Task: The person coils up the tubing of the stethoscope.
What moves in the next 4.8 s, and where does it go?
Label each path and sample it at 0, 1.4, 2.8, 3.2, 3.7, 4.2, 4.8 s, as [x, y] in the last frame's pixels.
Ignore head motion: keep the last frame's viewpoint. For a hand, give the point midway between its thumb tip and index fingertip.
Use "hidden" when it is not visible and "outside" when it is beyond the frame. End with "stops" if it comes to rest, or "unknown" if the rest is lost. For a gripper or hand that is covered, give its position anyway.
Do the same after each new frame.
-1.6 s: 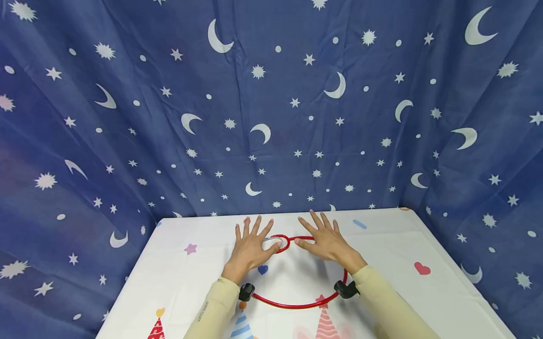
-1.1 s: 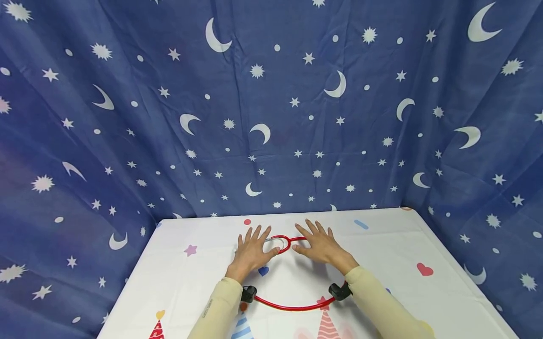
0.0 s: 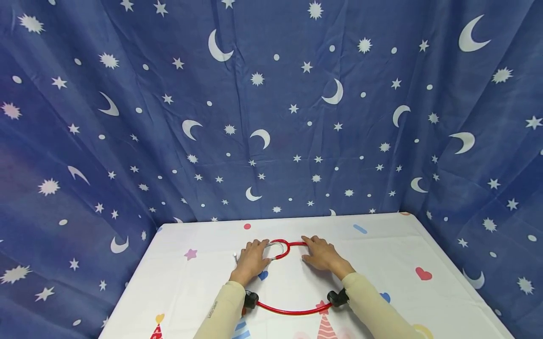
red stethoscope: [290, 245] [297, 240] [298, 246] [300, 245] [304, 247] [310, 253] [316, 260]
left hand: [269, 250] [270, 252] [265, 256] [268, 257] [273, 258] [279, 263] [285, 267]
right hand: [302, 247] [313, 239] [337, 238] [336, 232] [327, 226] [322, 225] [307, 229]

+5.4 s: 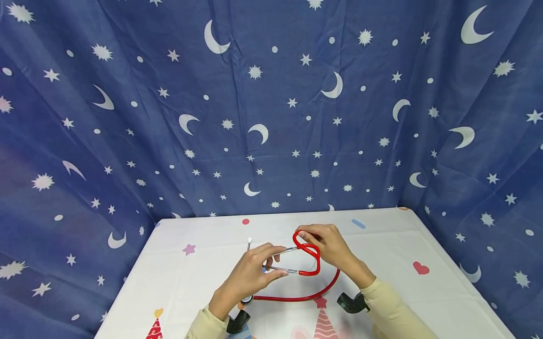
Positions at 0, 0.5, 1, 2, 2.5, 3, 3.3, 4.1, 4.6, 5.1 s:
red stethoscope: [317, 255] [312, 245] [301, 232] [288, 228] [279, 220] [293, 235] [295, 248] [310, 259] [310, 259] [302, 237]
left hand: [287, 262] [283, 255] [276, 246] [266, 242] [258, 237] [269, 246] [276, 252] [288, 269] [288, 271] [281, 254]
right hand: [297, 234] [295, 247] [291, 257] [294, 271] [299, 272] [300, 256] [299, 247] [303, 246] [301, 245] [298, 245]

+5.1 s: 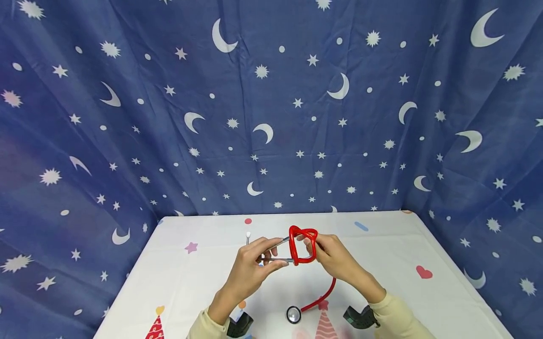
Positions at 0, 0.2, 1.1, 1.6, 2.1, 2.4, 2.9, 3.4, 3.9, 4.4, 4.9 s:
red stethoscope: [305, 238] [302, 235] [277, 216] [270, 212] [275, 219] [278, 226] [286, 239] [297, 252] [308, 264] [310, 271] [310, 268]
left hand: [285, 254] [282, 249] [264, 233] [257, 229] [264, 233] [266, 237] [273, 246] [282, 256] [291, 267] [295, 274] [294, 272]
right hand: [301, 246] [300, 246] [298, 259] [298, 267] [292, 279] [294, 282] [302, 269] [310, 254] [309, 248] stops

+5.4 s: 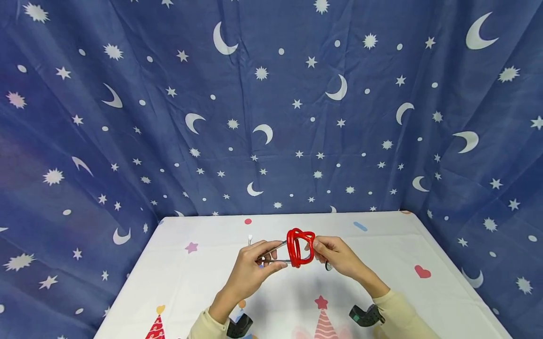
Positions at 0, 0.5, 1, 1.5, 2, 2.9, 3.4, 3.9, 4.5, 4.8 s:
red stethoscope: [298, 247] [286, 231] [285, 230] [285, 232] [287, 235] [292, 241] [297, 244] [297, 242] [298, 243] [304, 247]
left hand: [285, 256] [275, 242] [272, 240] [273, 242] [275, 245] [279, 248] [283, 250] [283, 250] [285, 252] [289, 255]
right hand: [310, 250] [299, 259] [296, 267] [293, 277] [291, 285] [301, 266] [304, 260] [304, 257] [307, 258] [312, 260]

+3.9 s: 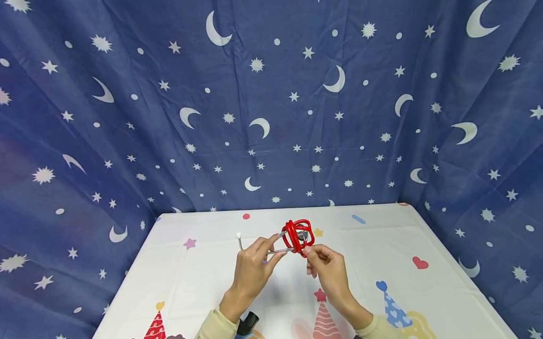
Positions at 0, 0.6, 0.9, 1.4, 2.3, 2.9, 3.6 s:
red stethoscope: [296, 236] [297, 238] [303, 242] [301, 242] [297, 246] [294, 249] [293, 255]
left hand: [282, 245] [284, 247] [288, 250] [287, 250] [285, 253] [282, 256] [279, 261]

